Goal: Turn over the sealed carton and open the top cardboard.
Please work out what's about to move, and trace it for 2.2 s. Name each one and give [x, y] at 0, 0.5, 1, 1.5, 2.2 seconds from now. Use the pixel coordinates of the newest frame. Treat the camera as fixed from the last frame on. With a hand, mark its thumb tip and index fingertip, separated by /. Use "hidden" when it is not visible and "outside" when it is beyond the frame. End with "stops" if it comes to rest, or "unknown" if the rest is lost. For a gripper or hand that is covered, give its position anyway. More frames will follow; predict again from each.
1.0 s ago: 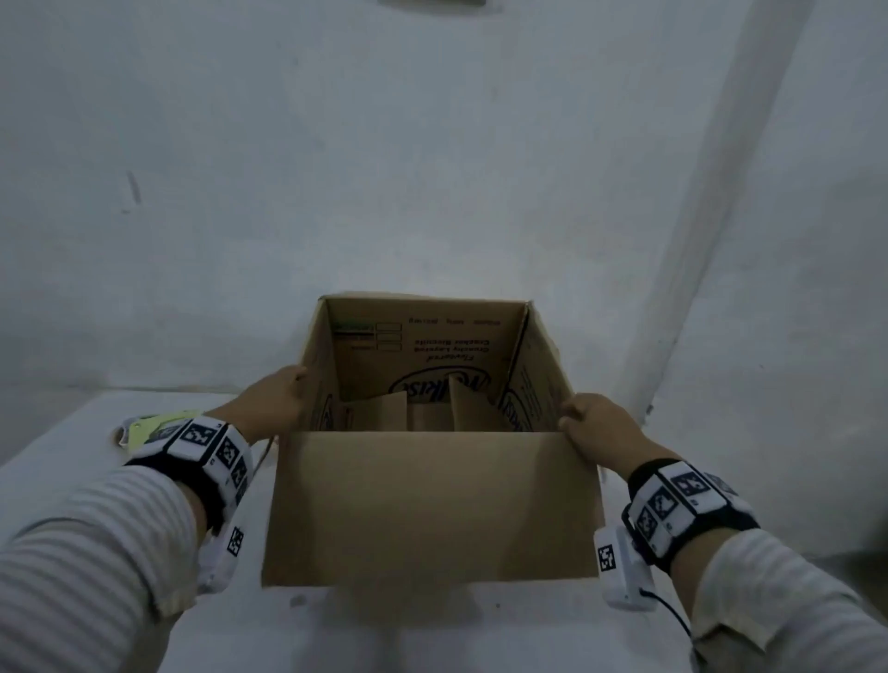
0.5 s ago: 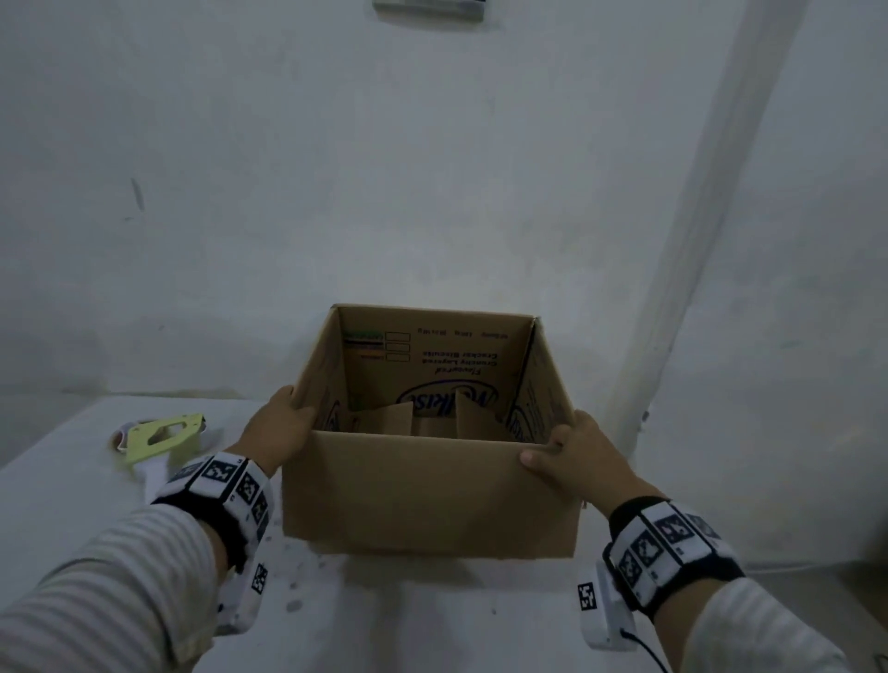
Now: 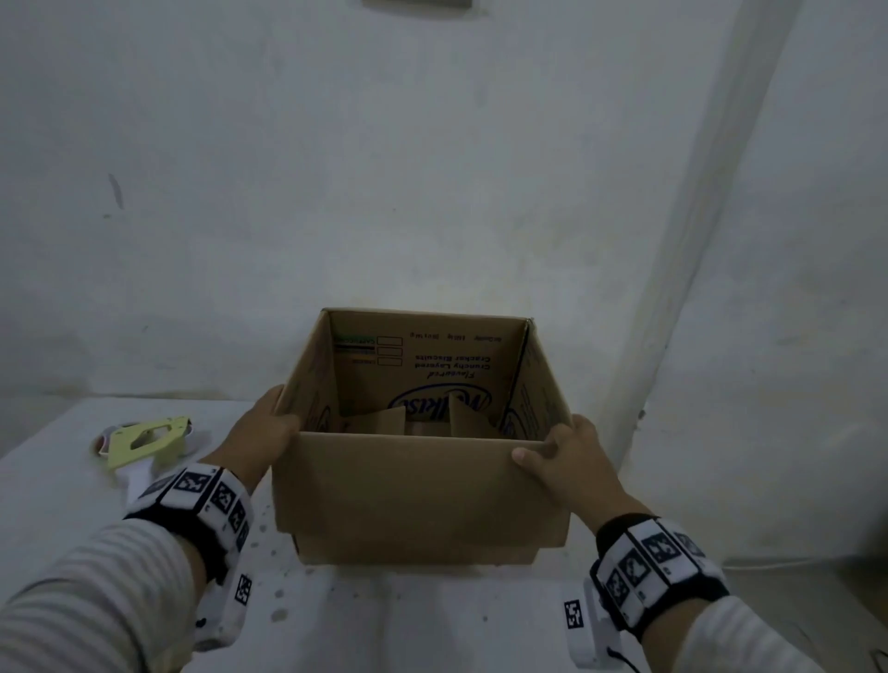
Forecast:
brown cardboard box: [423, 438] [430, 454] [433, 426] [437, 402] [440, 393]
left hand: [298, 414]/[304, 394] [299, 434]/[310, 414] [311, 392]/[324, 380] [329, 373]/[336, 363] [332, 363]/[338, 353]
right hand: [513, 449]/[541, 446] [528, 441]/[560, 447] [522, 419]/[546, 422] [522, 394]/[543, 396] [514, 384]/[537, 386]

